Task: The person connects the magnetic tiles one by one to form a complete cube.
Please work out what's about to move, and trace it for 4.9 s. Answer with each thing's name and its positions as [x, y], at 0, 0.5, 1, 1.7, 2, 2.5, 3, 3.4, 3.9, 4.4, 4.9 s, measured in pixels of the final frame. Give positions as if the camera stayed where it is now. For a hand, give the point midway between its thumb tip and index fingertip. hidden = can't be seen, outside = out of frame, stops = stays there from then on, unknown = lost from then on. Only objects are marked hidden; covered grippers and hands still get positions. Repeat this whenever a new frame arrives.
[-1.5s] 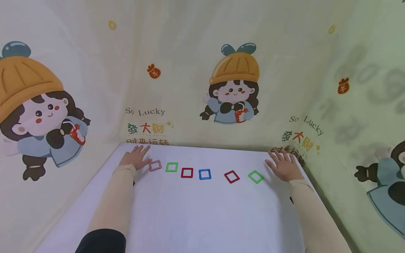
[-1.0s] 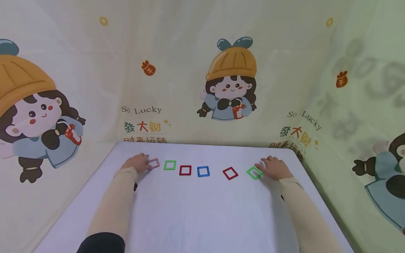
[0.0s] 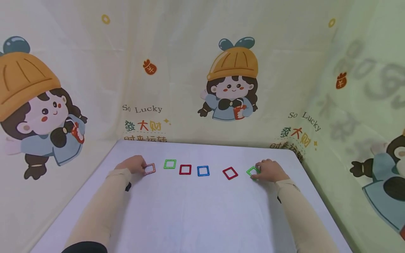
orange square magnetic tile: [149, 169] [151, 174] [166, 184] [187, 195] [196, 200] [209, 207] stops
left hand: [143, 173] [145, 178] [160, 187] [183, 199] [192, 204] [204, 211] stops

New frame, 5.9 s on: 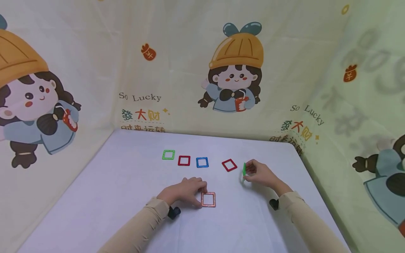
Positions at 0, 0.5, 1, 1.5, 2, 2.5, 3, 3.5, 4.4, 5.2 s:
green square magnetic tile: [244, 171] [242, 171] [240, 175] [237, 177] [232, 183] [229, 186] [225, 190] [222, 193] [217, 195] [216, 195]
right hand: [245, 174] [243, 175] [240, 178] [238, 181] [232, 187] [229, 189] [225, 192] [221, 196] [216, 199] [215, 199]

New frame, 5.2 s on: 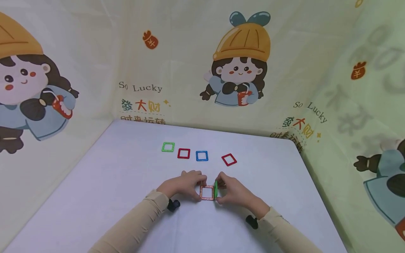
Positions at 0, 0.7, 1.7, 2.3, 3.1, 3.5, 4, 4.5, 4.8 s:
green square magnetic tile: [168, 147] [168, 147] [168, 147] [168, 147] [169, 147] [170, 146] [169, 146] [174, 147] [178, 150]
left hand: [203, 197] [199, 185] [165, 152] [164, 153] [164, 150] [166, 149] [165, 147] [168, 146] [175, 148]

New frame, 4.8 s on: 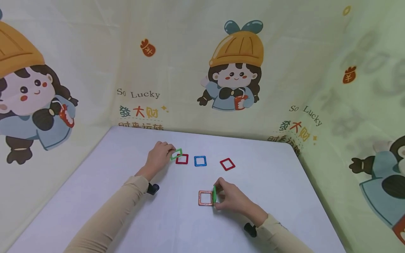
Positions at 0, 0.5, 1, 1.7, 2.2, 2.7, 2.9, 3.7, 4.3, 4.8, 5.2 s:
green square magnetic tile: [176, 155] [192, 166] [203, 178] [207, 188] [207, 189] [207, 189] [207, 189] [207, 189] [208, 186] [211, 185] [213, 185]
left hand: [173, 153] [190, 164] [202, 176] [206, 186] [206, 188] [206, 189] [206, 189] [206, 188] [179, 160] [175, 161] [174, 161]
right hand: [212, 200] [213, 200] [213, 200] [214, 198] [214, 199] [212, 191] [212, 191] [212, 191] [213, 192] [214, 194] [215, 196]

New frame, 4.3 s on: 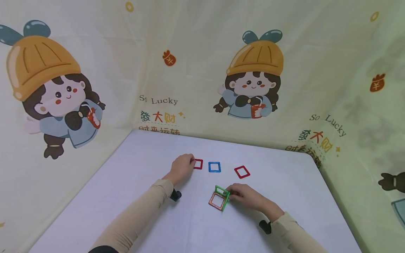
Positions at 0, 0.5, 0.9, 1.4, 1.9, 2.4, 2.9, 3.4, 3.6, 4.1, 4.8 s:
red square magnetic tile: [197, 164] [197, 164] [197, 164] [198, 166] [200, 166] [203, 168] [212, 174] [217, 179] [219, 180] [222, 187] [221, 187]
left hand: [194, 165] [190, 165] [190, 165] [190, 166] [193, 165] [199, 166] [211, 173] [217, 177] [219, 180] [223, 185] [222, 186]
right hand: [227, 198] [228, 201] [229, 203] [228, 205] stops

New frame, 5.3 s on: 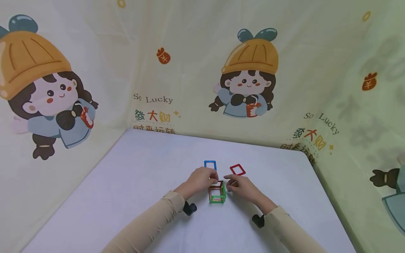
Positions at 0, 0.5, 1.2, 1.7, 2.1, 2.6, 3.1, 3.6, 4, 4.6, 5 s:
orange square magnetic tile: [216, 195] [216, 194] [220, 193] [223, 194] stops
green square magnetic tile: [224, 191] [224, 191] [227, 193] [228, 197] stops
red square magnetic tile: [216, 185] [216, 184] [223, 183] [230, 186] [232, 188] [231, 188] stops
blue square magnetic tile: [210, 165] [210, 165] [210, 166] [207, 172] [205, 169] [207, 169] [216, 175] [219, 181] [222, 186] stops
left hand: [217, 184] [211, 178] [206, 175] [200, 177] [202, 172] [204, 169] [213, 175] [216, 180] [220, 185] [220, 185] [215, 187]
right hand: [226, 187] [221, 186] [228, 190] [233, 196] stops

